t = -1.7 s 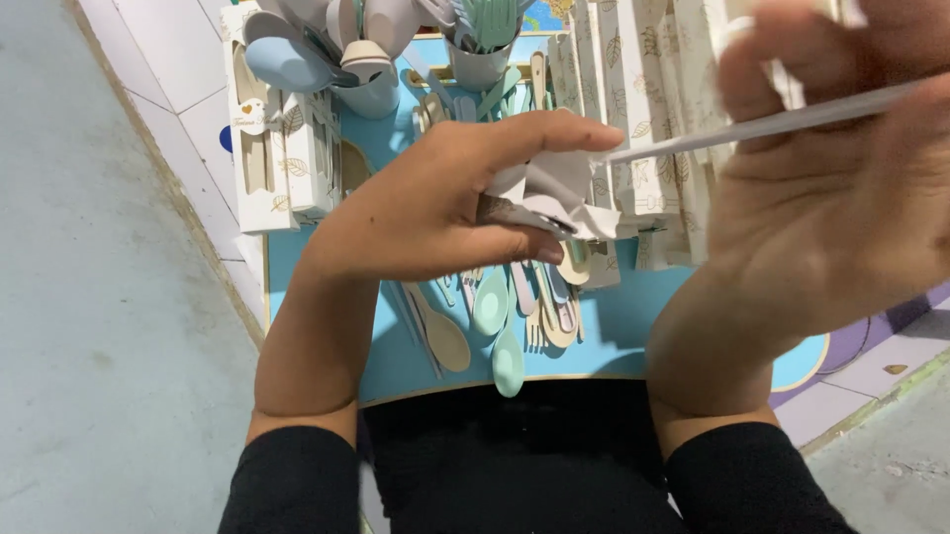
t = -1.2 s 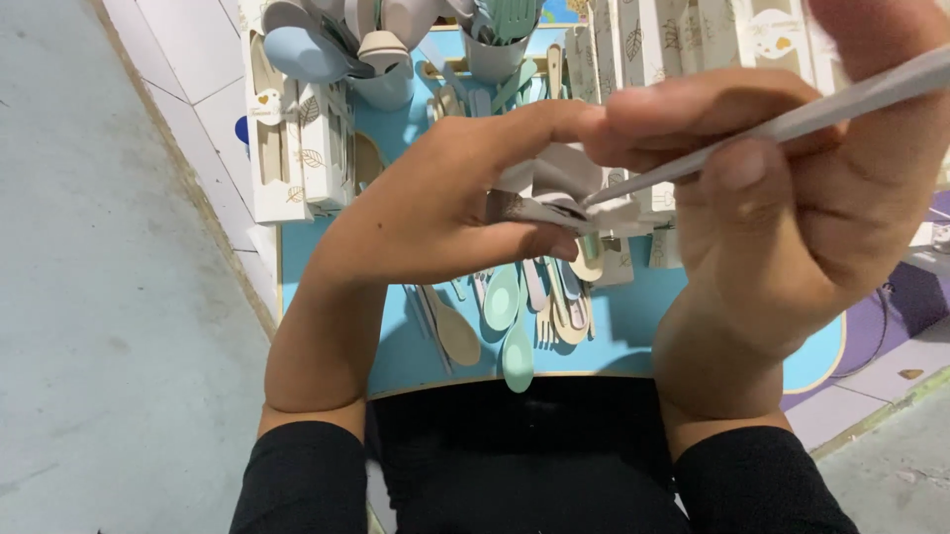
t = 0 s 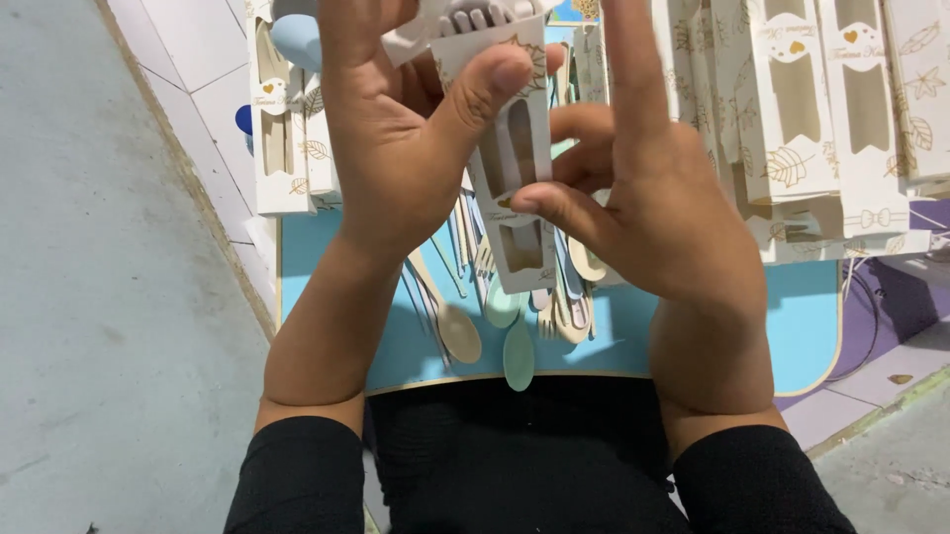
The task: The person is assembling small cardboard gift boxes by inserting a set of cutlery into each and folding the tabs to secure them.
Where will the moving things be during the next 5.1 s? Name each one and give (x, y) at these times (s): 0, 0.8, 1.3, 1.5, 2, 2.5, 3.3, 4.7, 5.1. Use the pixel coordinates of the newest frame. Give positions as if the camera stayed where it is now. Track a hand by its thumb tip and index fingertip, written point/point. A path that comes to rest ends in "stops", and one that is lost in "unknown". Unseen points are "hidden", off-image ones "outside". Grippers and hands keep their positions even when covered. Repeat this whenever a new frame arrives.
white windowed gift box with gold leaves: (508, 156) (520, 145) (543, 144) (552, 134) (568, 131) (582, 153) (587, 157) (602, 192) (624, 164)
left hand: (517, 62)/outside (505, 63)/(496, 70) (510, 73)/outside (536, 85)/outside (575, 117)/outside (602, 145)/(548, 29) (606, 149)/(577, 48) (619, 158)/(611, 45) (637, 104)/outside
right hand: (506, 200)/(627, 1) (526, 176)/outside (550, 173)/(610, 3) (548, 168)/outside (559, 183)/outside (586, 147)/(669, 20) (595, 160)/(651, 15) (625, 180)/(655, 28) (639, 132)/outside

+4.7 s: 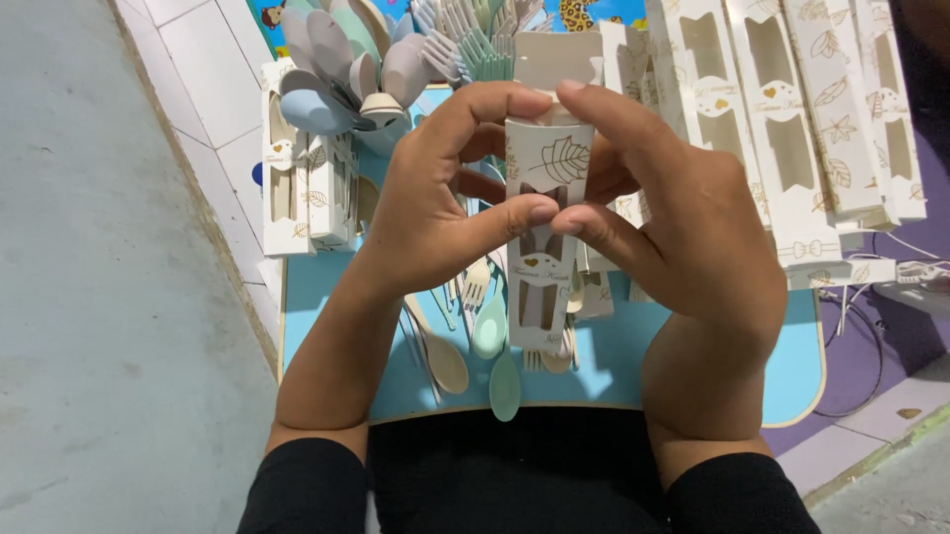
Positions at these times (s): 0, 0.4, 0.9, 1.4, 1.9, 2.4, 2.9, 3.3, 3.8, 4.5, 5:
white windowed gift box with gold leaves: (543, 230) (558, 206) (547, 177) (547, 177) (546, 185) (548, 184) (549, 181) (552, 170) (545, 164) (536, 160) (529, 165)
left hand: (554, 202)/(539, 114) (558, 159)/(555, 78) (551, 133)/(551, 65) (554, 137)/(550, 68) (553, 138)/(550, 72) (556, 145)/(554, 79) (559, 153)/(563, 90) (549, 150)/(486, 11) (551, 157)/(535, 65) (572, 153)/(576, 101) (561, 157)/(556, 123)
right hand: (562, 220)/(575, 99) (574, 180)/(599, 58) (555, 173)/(586, 45) (548, 179)/(588, 46) (550, 181)/(590, 51) (562, 169)/(583, 67) (583, 146)/(582, 78) (581, 150)/(624, 68) (586, 145)/(603, 94) (586, 138)/(581, 106) (573, 146)/(569, 113)

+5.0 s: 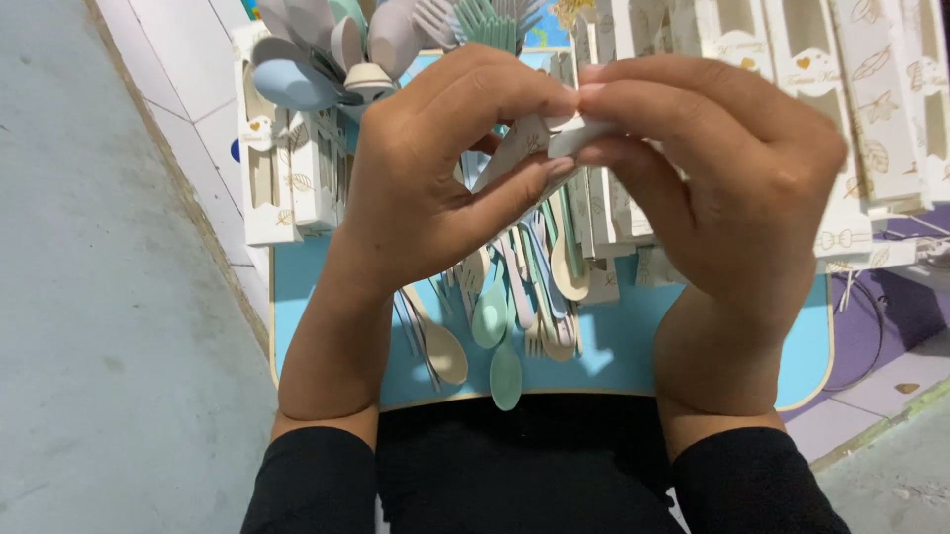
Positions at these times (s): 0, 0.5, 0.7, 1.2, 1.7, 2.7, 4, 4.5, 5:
white windowed gift box with gold leaves: (534, 160) (542, 163) (546, 159) (546, 150) (547, 153) (545, 186) (573, 147) (577, 149) (490, 107)
left hand: (571, 151)/(568, 113) (566, 150)/(568, 119) (572, 150)/(569, 126) (591, 167)/(595, 88) (575, 152)/(588, 105) (574, 152)/(565, 126) (573, 150)/(575, 140) (576, 170)/(574, 163) (402, 85)/(356, 45)
right hand: (585, 139)/(580, 98) (583, 128)/(586, 104) (577, 135)/(612, 123) (602, 113)/(623, 102) (606, 115)/(611, 116) (596, 125)/(600, 108) (582, 142)/(605, 131) (588, 149)/(605, 156) (548, 233)/(566, 51)

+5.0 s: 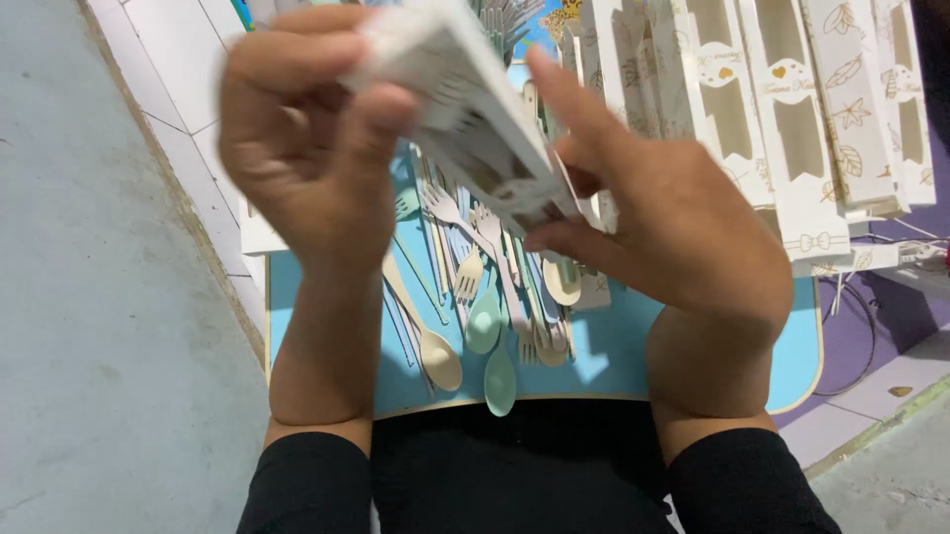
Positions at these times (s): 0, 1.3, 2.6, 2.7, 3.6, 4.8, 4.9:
white windowed gift box with gold leaves: (475, 119) (517, 114) (523, 131) (525, 131) (173, 124) (243, 141) (243, 141)
left hand: (389, 99)/(346, 63) (231, 74)/(262, 40) (311, 140)/(369, 101) (315, 167)/(379, 120) (110, 37)/(46, 63) (201, 74)/(159, 88) (178, 54)/(140, 41)
right hand: (536, 239)/(547, 66) (772, 67)/(698, 72) (755, 110)/(682, 93) (756, 108)/(684, 91) (525, 221)/(525, 121) (820, 168)/(887, 79) (730, 215)/(804, 81)

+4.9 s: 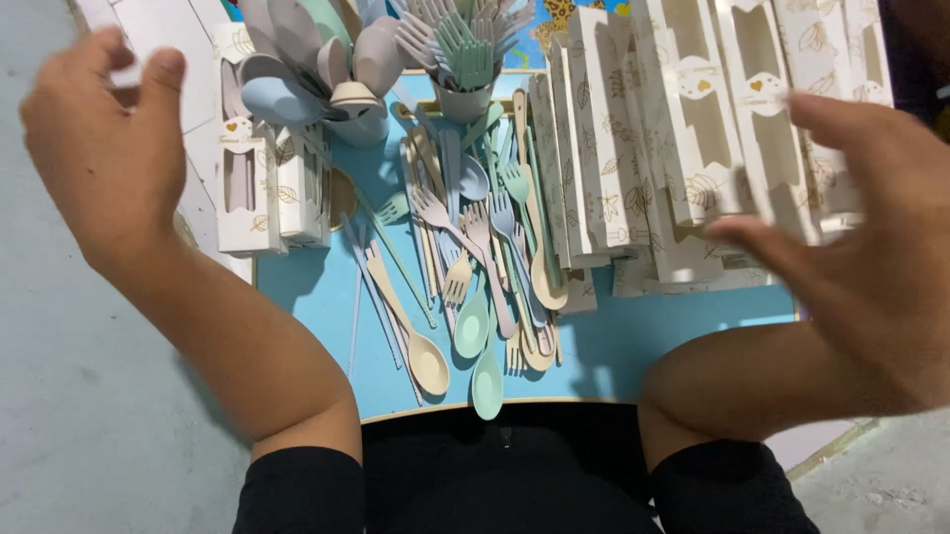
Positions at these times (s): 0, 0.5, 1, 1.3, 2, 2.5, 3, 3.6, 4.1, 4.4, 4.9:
white windowed gift box with gold leaves: (698, 86) (693, 67) (642, 52) (429, 87) (516, 170) (525, 137) (495, 127) (424, 135) (265, 132) (27, 190) outside
left hand: (171, 55)/(132, 41) (162, 17)/(139, 12) (340, 48)/(336, 16) (388, 77)/outside (509, 193)/(485, 89) (485, 147)/(466, 54) (517, 266)/(469, 45) (472, 185)/(434, 73) (281, 197)/(341, 49) outside outside
right hand: (721, 224)/(793, 96) (684, 186)/(650, 69) (694, 146)/(702, 63) (522, 239)/(522, 122) (543, 181)/(596, 81) (529, 174)/(645, 119) (506, 237)/(552, 138) (520, 177)/(541, 114) (506, 212)/(497, 132) (547, 118)/(541, 127) (380, 79)/(368, 99)

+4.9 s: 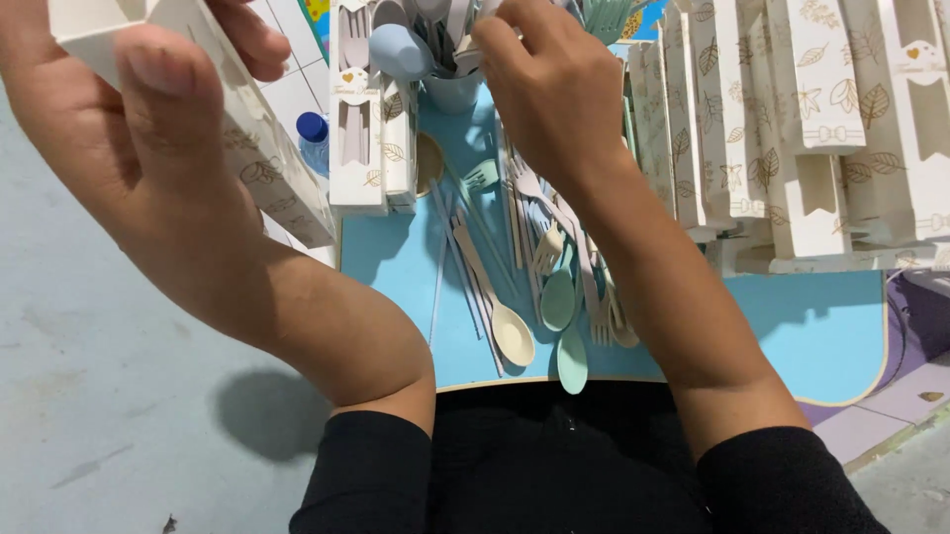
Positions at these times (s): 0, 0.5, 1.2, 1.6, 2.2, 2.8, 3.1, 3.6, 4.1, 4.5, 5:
white windowed gift box with gold leaves: (230, 119) (251, 46) (444, 127) (402, 151) (616, 149) (559, 215) (425, 161) (422, 169) (459, 161) (549, 197) (601, 196)
pale lilac plastic spoon: hidden (511, 4) (777, 22) (814, 48) (708, 86) (655, 89) (442, 22) (440, 25) (487, 22) (633, 68) (694, 73)
pale lilac plastic fork: (561, 220) (561, 220) (561, 220) (561, 220) (561, 220) (561, 220) (561, 220) (554, 203) (546, 184) (858, 92) (709, 89)
left hand: (161, 52)/outside (266, 57)/outside (486, 190)/(488, 73) (537, 182)/(529, 55) (664, 199)/(689, 20) (616, 84)/(639, 79) outside/(398, 53) (405, 23)/(395, 62) (447, 16)/(435, 61) (603, 66)/(626, 48) (676, 77)/(685, 60)
right hand: (509, 34)/(499, 53) (513, 9)/(516, 25) (927, 34)/(913, 31) outside (829, 35)/(847, 7) (706, 55)/(735, 23) (620, 139)/(630, 168) (535, 199)/(513, 188) (563, 181)/(568, 185) outside (725, 68)/(740, 68)

